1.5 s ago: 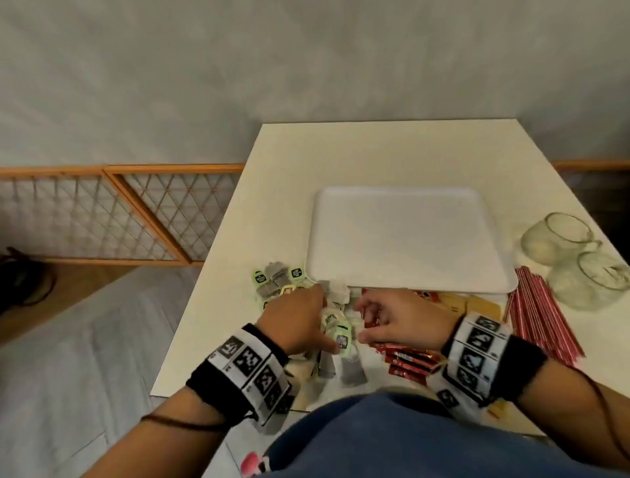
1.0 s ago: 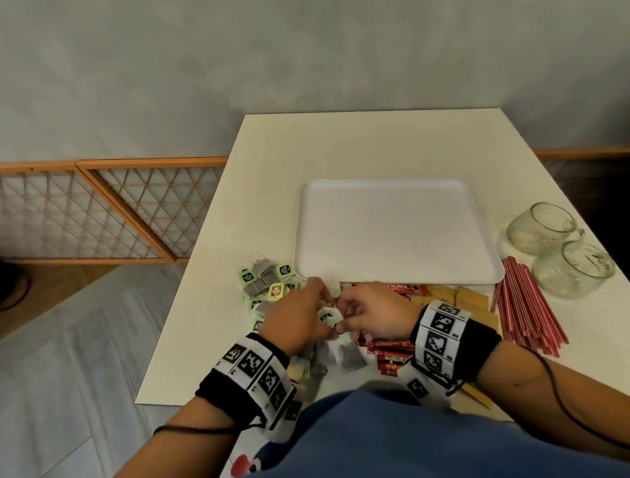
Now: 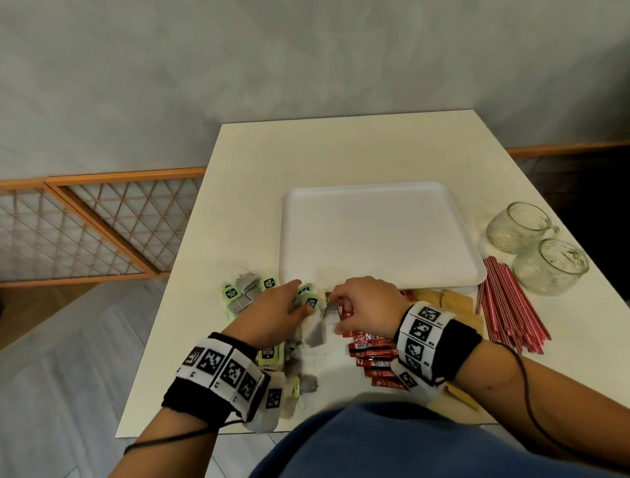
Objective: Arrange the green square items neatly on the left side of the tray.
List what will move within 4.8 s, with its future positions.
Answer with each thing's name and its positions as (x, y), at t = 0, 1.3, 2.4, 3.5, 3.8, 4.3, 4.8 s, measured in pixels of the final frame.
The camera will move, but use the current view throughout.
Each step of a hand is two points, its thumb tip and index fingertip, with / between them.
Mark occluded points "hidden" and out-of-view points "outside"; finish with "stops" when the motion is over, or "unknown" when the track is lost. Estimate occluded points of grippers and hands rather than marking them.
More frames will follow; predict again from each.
bunch of green-tagged tea bags: (309, 301) (358, 248) (279, 209) (289, 207) (286, 206) (275, 203) (274, 200)
green-tagged tea bag: hidden hidden (310, 201) (290, 183) stops
green-tagged tea bag: hidden hidden hidden (310, 189) (312, 189) (322, 182) (328, 173)
left hand: (314, 303)/(301, 304) (366, 240)/(359, 247) (286, 205)/(282, 205) (302, 205)/(300, 204) (297, 202)/(298, 198) (285, 196)/(288, 202) (290, 190)/(286, 195)
right hand: (331, 328)/(327, 303) (371, 274)/(379, 265) (314, 194)/(316, 194) (314, 186)/(311, 186) (318, 187)/(315, 182) (332, 180)/(324, 177) (338, 173)/(328, 176)

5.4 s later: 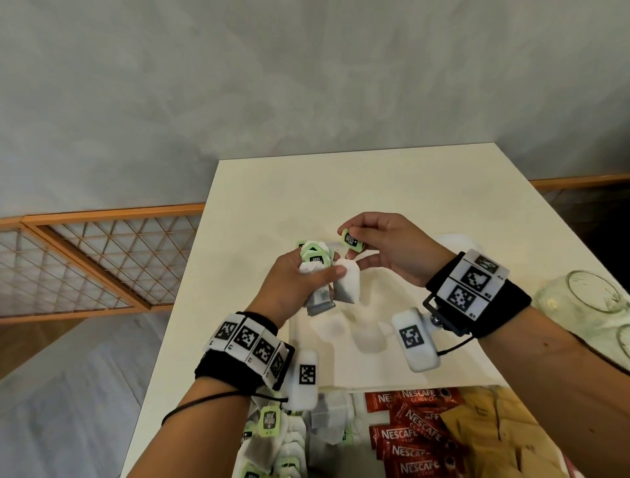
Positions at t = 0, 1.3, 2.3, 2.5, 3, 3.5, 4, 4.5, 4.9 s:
bunch of green-tagged tea bags: (317, 273) (275, 273) (309, 265) (312, 265) (295, 264) (284, 262) (309, 257) (305, 255) (298, 265)
green-tagged tea bag: (348, 268) (326, 252) (321, 245) stops
green-tagged tea bag: hidden hidden hidden hidden (332, 251) (335, 254) (336, 259) (331, 258) (331, 274)
left hand: (339, 269)/(337, 258) (292, 258)/(292, 272) (309, 267)/(320, 262) (314, 273)/(321, 260) (299, 247)/(313, 253) (308, 258)/(310, 259) (324, 247)/(319, 256) (321, 248)/(311, 257) (314, 262)/(306, 268)
right hand: (349, 230)/(339, 234) (333, 246)/(333, 247) (323, 275)/(327, 267) (324, 269)/(328, 266) (340, 254)/(344, 257) (344, 255)/(347, 259) (345, 279)/(347, 248) (336, 285)/(341, 279) (342, 269)/(335, 266)

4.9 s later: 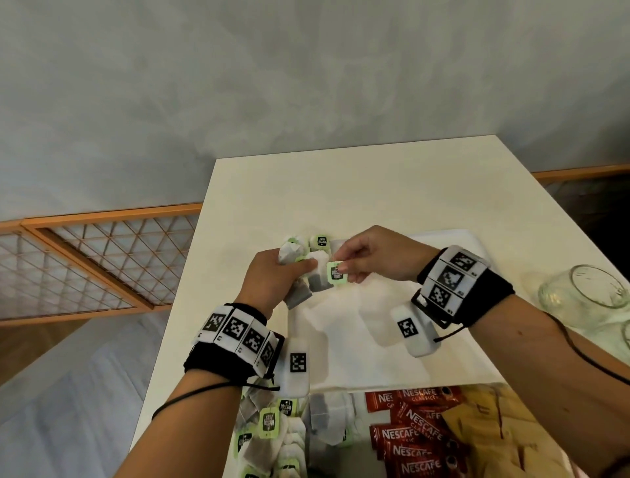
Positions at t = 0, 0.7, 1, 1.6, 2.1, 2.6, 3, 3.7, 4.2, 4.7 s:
bunch of green-tagged tea bags: (295, 264) (276, 267) (274, 271) (300, 263) (275, 253) (254, 255) (304, 259) (299, 265) (295, 259) (264, 258)
green-tagged tea bag: (329, 273) (344, 268) (345, 246) (339, 241) stops
green-tagged tea bag: hidden hidden hidden hidden (331, 276) (344, 268) (338, 270) (327, 281) (327, 273) (313, 279)
left hand: (312, 261)/(304, 267) (297, 256)/(296, 266) (294, 262)/(293, 268) (304, 245)/(317, 252) (278, 239)/(290, 237) (269, 242)/(272, 245) (328, 258)/(324, 269) (316, 271)/(310, 283) (315, 261)/(314, 271) (280, 258)/(283, 263)
right hand: (340, 268)/(333, 265) (347, 259)/(349, 258) (351, 241)/(351, 239) (307, 270)/(318, 271) (332, 278)/(333, 274) (344, 266)/(342, 267) (343, 258)/(331, 259) (342, 243)/(340, 246) (327, 259)/(331, 259) (315, 271)/(318, 268)

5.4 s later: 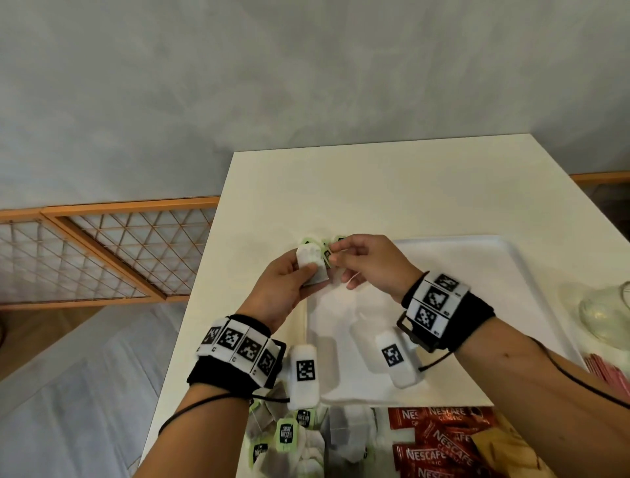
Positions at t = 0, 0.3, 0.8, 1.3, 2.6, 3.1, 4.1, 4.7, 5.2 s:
bunch of green-tagged tea bags: (312, 260) (325, 262) (333, 259) hidden hidden hidden hidden hidden hidden
green-tagged tea bag: hidden (347, 259) (343, 260) (354, 276) (341, 263) stops
green-tagged tea bag: hidden hidden hidden (302, 251) (288, 258) (326, 259) (375, 278) (364, 262) (364, 263)
left hand: (314, 265)/(325, 254) (328, 268)/(332, 255) (333, 270)/(343, 257) (296, 239)/(310, 241) (278, 247)/(288, 247) (318, 248)/(329, 247) (318, 259)/(309, 250) (312, 248)/(312, 254) (310, 246)/(307, 250)
right hand: (332, 257)/(331, 252) (351, 259)/(352, 254) (345, 256)/(350, 251) (356, 269)/(359, 266) (346, 260)/(353, 254) (341, 261)/(337, 250) (378, 271)/(380, 268) (368, 254)/(378, 247) (374, 245)/(372, 239)

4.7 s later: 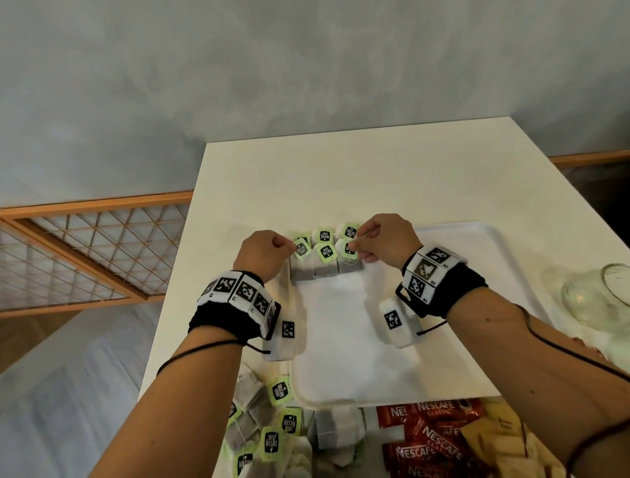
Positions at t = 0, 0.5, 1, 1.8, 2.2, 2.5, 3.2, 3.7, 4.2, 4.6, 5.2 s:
bunch of green-tagged tea bags: hidden hidden (298, 472) (305, 473) (304, 472) (308, 476) (310, 455) (338, 462) (320, 431) (348, 415) (327, 392)
green-tagged tea bag: hidden hidden (333, 421) (341, 421) (350, 416) (367, 438) hidden hidden (382, 437) (385, 431) (373, 398)
left hand: (292, 244)/(292, 250) (291, 241)/(287, 246) (306, 312)/(303, 305) outside/(295, 435) outside/(303, 451) outside/(310, 453) outside/(306, 429) outside/(360, 417) (348, 440)/(339, 437) (376, 432)/(362, 416) (366, 394)/(351, 414)
right hand: (350, 247)/(361, 239) (357, 237)/(354, 231) (366, 320)/(368, 315) (345, 443)/(342, 405) (357, 430)/(364, 417) (369, 432)/(363, 412) outside/(311, 458) (334, 476)/(337, 459) (385, 467)/(378, 420) (384, 424)/(374, 414) (378, 380)/(379, 374)

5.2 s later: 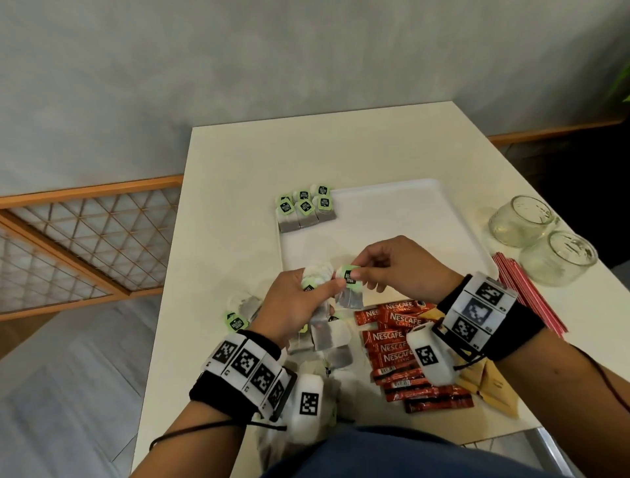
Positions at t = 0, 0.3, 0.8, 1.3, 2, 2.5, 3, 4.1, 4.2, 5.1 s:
bunch of green-tagged tea bags: (315, 281) (301, 267) (264, 248) (266, 248) (297, 246) (295, 238) (293, 239) (288, 240) stops
green-tagged tea bag: (348, 286) (338, 261) (291, 238) (288, 222) (286, 216) stops
green-tagged tea bag: hidden hidden hidden hidden (309, 249) (315, 243) (323, 238) (305, 216) stops
green-tagged tea bag: hidden hidden hidden hidden hidden hidden hidden (299, 239) (302, 237) (340, 234)
left hand: (343, 282)/(333, 294) (326, 252)/(321, 262) (277, 234)/(277, 249) (282, 234)/(278, 245) (300, 236)/(308, 240) (310, 240)/(312, 232) (300, 232)/(305, 232) (291, 236)/(294, 228) (295, 234)/(298, 226) (286, 229)/(298, 230)
right hand: (352, 274)/(353, 272) (344, 251)/(341, 249) (293, 229)/(294, 227) (289, 217)/(292, 209) (317, 248)/(316, 242) (319, 229)/(316, 231) (328, 227)/(328, 229) (307, 208)/(310, 213) (306, 222)/(306, 224) (346, 229)/(346, 227)

